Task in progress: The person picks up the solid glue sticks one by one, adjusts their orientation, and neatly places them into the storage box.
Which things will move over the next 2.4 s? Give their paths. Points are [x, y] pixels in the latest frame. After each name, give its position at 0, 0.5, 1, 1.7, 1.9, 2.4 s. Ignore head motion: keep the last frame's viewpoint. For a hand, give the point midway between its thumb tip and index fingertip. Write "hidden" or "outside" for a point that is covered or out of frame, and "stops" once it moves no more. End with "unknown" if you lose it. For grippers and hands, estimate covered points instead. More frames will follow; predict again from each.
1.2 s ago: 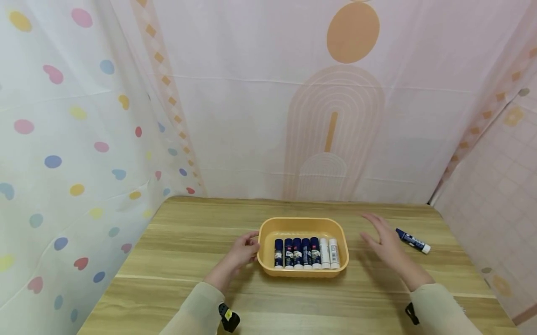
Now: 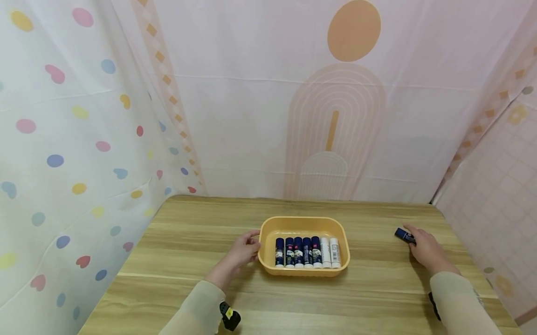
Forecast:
blue glue stick with white base: [412, 239] [410, 236] [401, 234] [382, 237] [373, 235] [346, 236]
right hand: [393, 234] [392, 230] [380, 227] [366, 226] [359, 224] [335, 225]

